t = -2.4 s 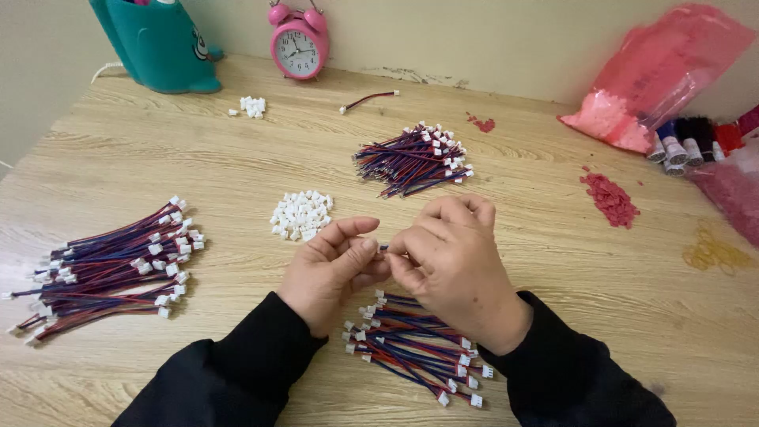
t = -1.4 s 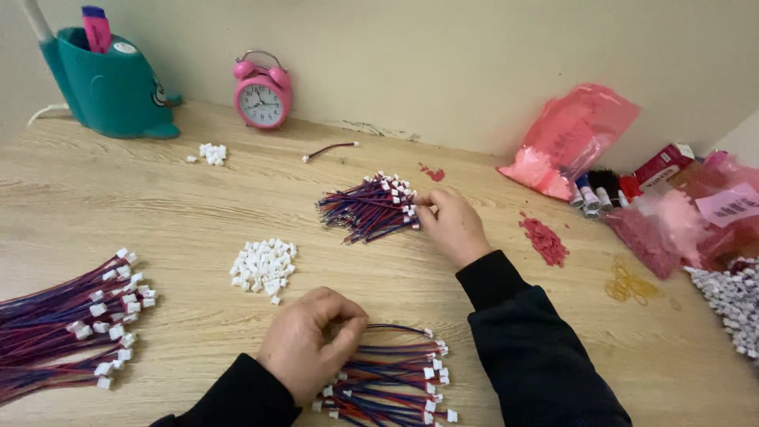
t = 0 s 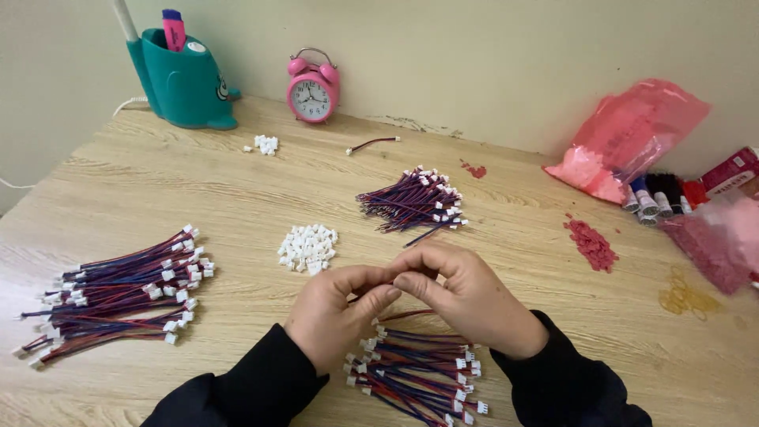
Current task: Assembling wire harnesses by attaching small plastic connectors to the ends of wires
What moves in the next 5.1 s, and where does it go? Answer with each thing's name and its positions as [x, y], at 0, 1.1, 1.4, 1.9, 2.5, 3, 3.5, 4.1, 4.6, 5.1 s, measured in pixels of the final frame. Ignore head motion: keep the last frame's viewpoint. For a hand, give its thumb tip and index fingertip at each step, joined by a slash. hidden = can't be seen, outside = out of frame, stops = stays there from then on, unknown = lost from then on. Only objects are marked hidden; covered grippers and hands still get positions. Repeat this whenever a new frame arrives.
red and blue wire harness: [393, 283] [389, 286] [387, 281] [391, 267] [387, 272] [385, 281] [390, 277] [393, 270] [391, 272] [386, 276]
left hand: [398, 291]/[405, 280] [377, 289]/[381, 288] [375, 280]/[381, 275] [376, 273]/[375, 266] [374, 272]/[377, 276] [372, 278]/[371, 281] [347, 252]/[347, 258] [344, 247]/[337, 240] [351, 266]/[350, 251] [355, 271]/[358, 254]
right hand: [398, 278]/[390, 276] [397, 278]/[394, 269] [396, 278]/[393, 283] [408, 269]/[404, 275] [398, 270]/[389, 268] [391, 284]/[386, 286] [397, 280]/[401, 294] [395, 273]/[397, 282] [396, 276]/[394, 283] [390, 279]/[389, 285]

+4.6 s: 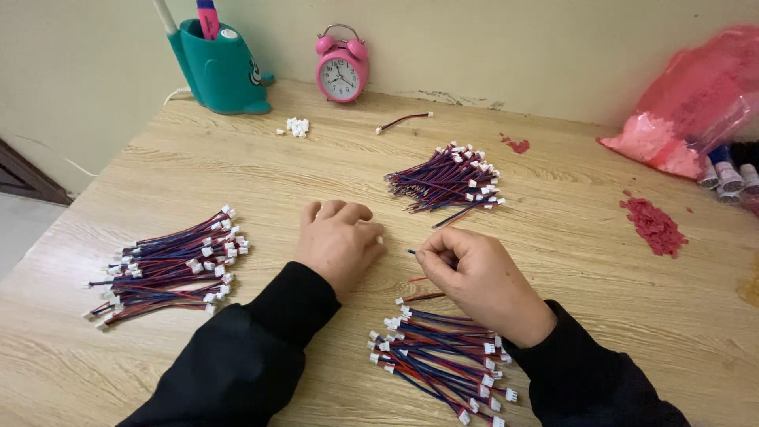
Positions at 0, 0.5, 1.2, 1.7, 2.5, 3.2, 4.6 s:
red and blue wire harness: [416, 253] [411, 257] [408, 266] [411, 265] [423, 269] [418, 276] [394, 258]
small white plastic connector: [379, 240] [379, 240] [401, 266] [395, 262] [399, 265] [400, 276] [385, 256]
left hand: [380, 247]/[380, 231] [382, 252]/[385, 234] [399, 267]/[396, 253] [391, 265]/[392, 254] [393, 267]/[394, 255] [397, 277]/[397, 264] [382, 254]/[388, 245]
right hand: [421, 257]/[420, 264] [415, 259]/[414, 266] [408, 268]/[410, 276] [411, 266]/[415, 275] [416, 268]/[422, 274] [410, 274]/[421, 283] [392, 280]/[397, 278]

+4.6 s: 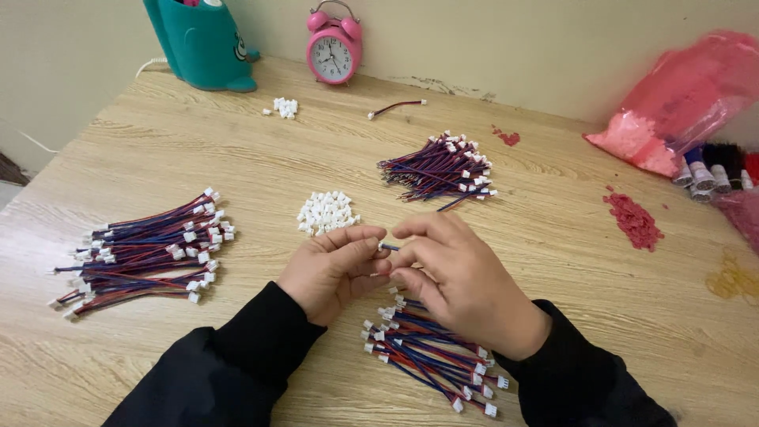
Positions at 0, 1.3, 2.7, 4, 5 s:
red and blue wire harness: [394, 248] [402, 252] [416, 287] stops
red and blue wire harness: [458, 200] [458, 200] [453, 195] [415, 258] [408, 249]
left hand: [378, 243]/[384, 234] [381, 252]/[387, 243] [409, 272]/[413, 253] [406, 261]/[415, 262] [389, 243]/[398, 239]
right hand: [394, 271]/[398, 269] [399, 258]/[410, 261] [473, 192]/[474, 186] [414, 269]/[408, 251] [420, 247]/[419, 260]

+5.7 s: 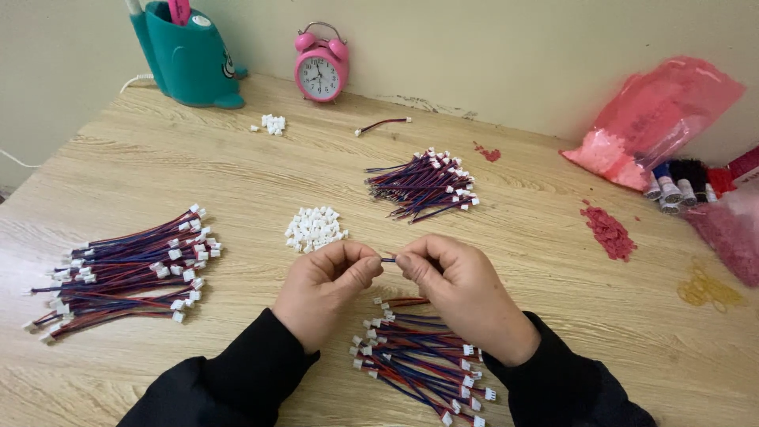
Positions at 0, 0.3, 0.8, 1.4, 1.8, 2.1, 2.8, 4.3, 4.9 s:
red and blue wire harness: [390, 260] [389, 273] [396, 261] [394, 264] [391, 265] [391, 267] [389, 270] [391, 278] [393, 282]
small white plastic connector: hidden hidden hidden hidden hidden hidden [367, 267] [378, 278] [381, 283]
left hand: [377, 263]/[378, 266] [381, 272]/[379, 275] [310, 233]/[311, 218] [319, 267]/[322, 258] [332, 273]/[330, 261] [340, 274]/[334, 268] [364, 270]/[367, 253] [372, 275]/[373, 262] [377, 279]/[374, 265]
right hand: [398, 259]/[397, 268] [394, 277]/[386, 280] [406, 262]/[403, 267] [400, 265]/[400, 270] [398, 269]/[398, 273] [397, 270]/[399, 276] [396, 271]/[396, 278] [395, 281]/[403, 287] [398, 281]/[408, 291]

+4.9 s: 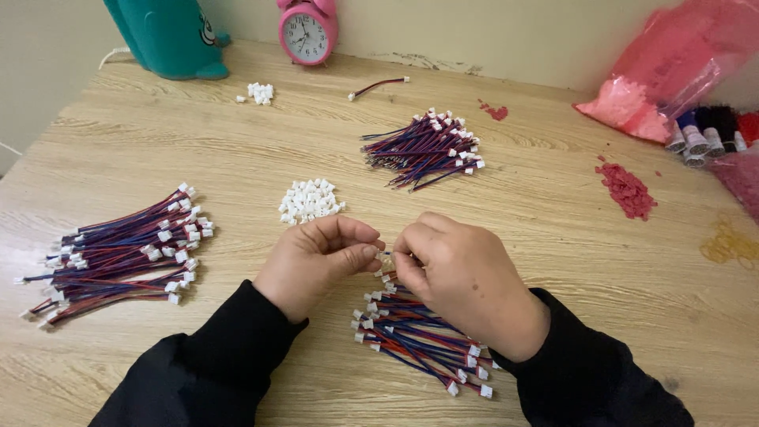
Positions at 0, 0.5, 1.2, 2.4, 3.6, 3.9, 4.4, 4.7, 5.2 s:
red and blue wire harness: [394, 254] [392, 255] [393, 246] [388, 246] [385, 235] [385, 237] [387, 241] [386, 239] [435, 264]
small white plastic connector: [382, 255] [379, 256] [378, 244] [383, 245] [371, 235] [372, 236] [376, 240] [378, 237] [378, 259]
left hand: [377, 251]/[374, 237] [373, 253]/[373, 238] [375, 246]/[375, 232] [383, 247]/[382, 239] [361, 236]/[366, 233] [363, 238]/[368, 233] [368, 240]/[370, 235] [374, 238]/[376, 234] [416, 293]/[421, 260]
right hand: [398, 252]/[409, 263] [387, 252]/[399, 262] [394, 246]/[401, 255] [391, 245]/[392, 253] [391, 245]/[399, 243] [392, 241]/[401, 243] [385, 246]/[394, 249] [388, 247]/[393, 245] [443, 155]/[447, 149]

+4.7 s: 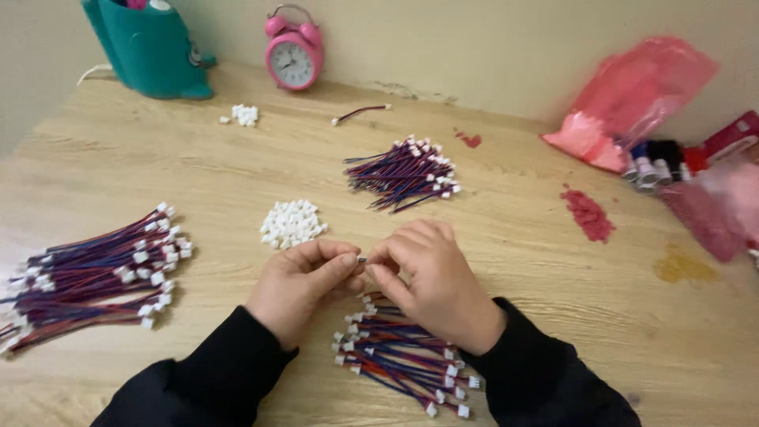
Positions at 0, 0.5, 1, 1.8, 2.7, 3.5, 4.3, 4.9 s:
red and blue wire harness: [366, 260] [414, 284] [402, 304] stops
red and blue wire harness: hidden [412, 189] [415, 197] [399, 271] [388, 251] [382, 250] [384, 257] [377, 264]
small white plastic connector: [358, 259] [358, 280] [358, 303] stops
left hand: [354, 259]/[357, 255] [395, 314]/[400, 281] [360, 252]/[364, 234] [373, 275]/[374, 283] [360, 252]/[365, 247] [369, 248]/[372, 252] [320, 228]/[325, 227] [306, 249]/[312, 243]
right hand: [368, 268]/[374, 267] [421, 179]/[425, 174] [431, 190]/[433, 185] [414, 286]/[423, 279] [400, 251]/[397, 262] [396, 248]/[394, 265] [391, 259]/[394, 268] [387, 266]/[384, 268]

